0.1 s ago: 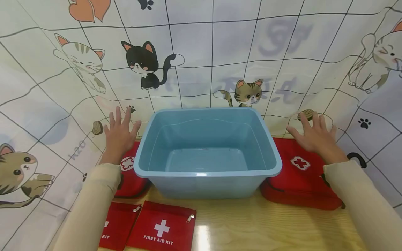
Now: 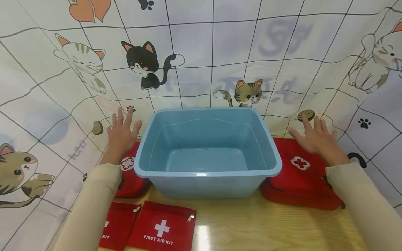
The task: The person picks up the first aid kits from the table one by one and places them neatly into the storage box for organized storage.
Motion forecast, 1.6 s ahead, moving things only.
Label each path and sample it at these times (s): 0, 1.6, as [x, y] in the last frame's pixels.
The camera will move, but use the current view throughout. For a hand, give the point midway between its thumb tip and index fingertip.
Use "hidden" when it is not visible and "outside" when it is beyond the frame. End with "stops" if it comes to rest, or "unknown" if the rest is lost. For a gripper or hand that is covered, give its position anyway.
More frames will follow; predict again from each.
left hand: [138, 115] [154, 126]
right hand: [300, 122] [342, 188]

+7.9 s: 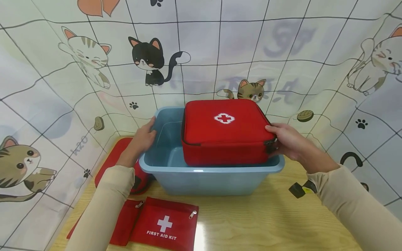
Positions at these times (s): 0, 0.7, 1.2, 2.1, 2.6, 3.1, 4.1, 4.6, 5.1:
large red rectangular first aid bag: [225, 128] [215, 153] stops
red hard first aid case with round logo: [121, 163] [121, 163] [121, 163] [121, 163] [121, 163] [123, 163] [127, 163] [123, 152] [107, 132]
left hand: [157, 123] [158, 123] [159, 122] [140, 120] [113, 153] unknown
right hand: [266, 126] [277, 118] [272, 122] [270, 125] unknown

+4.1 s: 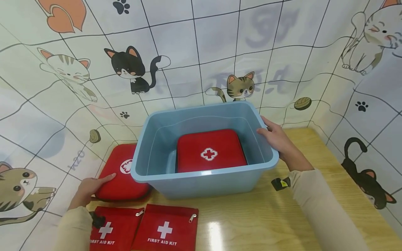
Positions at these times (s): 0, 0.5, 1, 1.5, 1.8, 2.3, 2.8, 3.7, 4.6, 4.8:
red hard first aid case with round logo: [124, 171] [118, 161] [99, 143] [93, 131] [97, 122] [127, 115] [157, 119] [181, 126] [190, 147] [190, 147]
left hand: [109, 179] [99, 170] [71, 158] [62, 147] [69, 140] [104, 131] [132, 132] [156, 135] [143, 128] [132, 127]

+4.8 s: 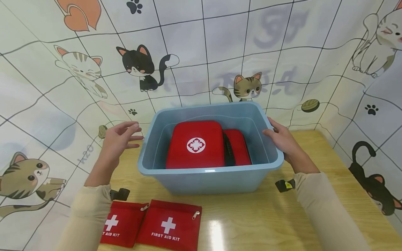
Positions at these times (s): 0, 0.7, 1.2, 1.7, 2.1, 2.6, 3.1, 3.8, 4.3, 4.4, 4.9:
flat red first aid zipper pouch: [116, 223] [116, 223] [116, 223] [116, 223] [116, 223] [114, 220] [114, 220] [119, 204] [117, 187] [117, 185] [109, 163]
left hand: [140, 124] [129, 151] [126, 176] [120, 191] [118, 195] [116, 200] [116, 200] [112, 188] [101, 175] [99, 172] [85, 153]

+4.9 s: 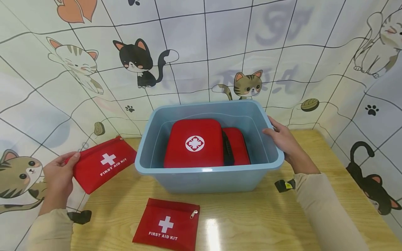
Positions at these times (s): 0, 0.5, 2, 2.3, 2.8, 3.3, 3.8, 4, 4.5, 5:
flat red first aid zipper pouch: [105, 162] [99, 144] [159, 125] [170, 125] [183, 125] [184, 137] stops
left hand: [80, 151] [68, 135] [141, 103] [154, 101] [170, 100] [172, 100] [160, 104] [152, 108] [138, 127] [143, 155]

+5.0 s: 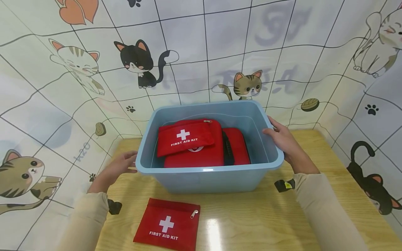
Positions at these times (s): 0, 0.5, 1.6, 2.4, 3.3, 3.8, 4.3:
flat red first aid zipper pouch: [166, 224] [166, 224] [166, 224] [166, 225] [155, 211] [154, 193] [171, 158]
left hand: [143, 155] [151, 168] [158, 195] [155, 206] [136, 191] [130, 171] [146, 138]

